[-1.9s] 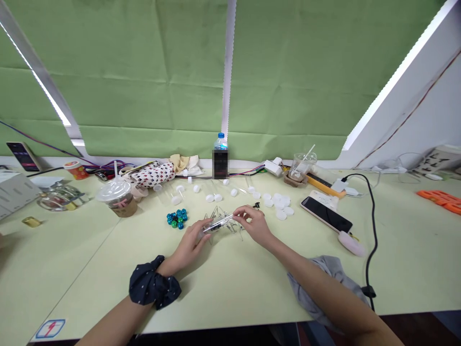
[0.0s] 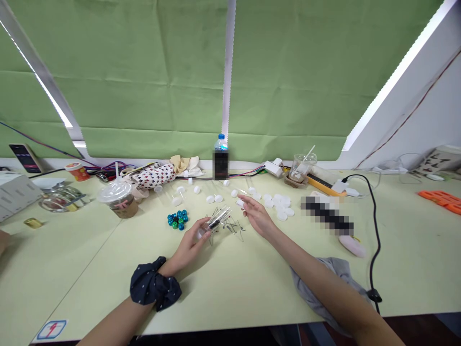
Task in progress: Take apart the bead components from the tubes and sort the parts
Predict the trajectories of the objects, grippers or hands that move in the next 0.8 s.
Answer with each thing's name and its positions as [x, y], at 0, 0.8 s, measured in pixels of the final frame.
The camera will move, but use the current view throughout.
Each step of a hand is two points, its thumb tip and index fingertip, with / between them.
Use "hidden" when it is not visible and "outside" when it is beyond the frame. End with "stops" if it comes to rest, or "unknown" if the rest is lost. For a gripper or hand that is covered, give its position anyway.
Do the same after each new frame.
white tube cap: [240, 203] [234, 211]
right hand: [244, 204]/[239, 197] [238, 216]/[229, 206]

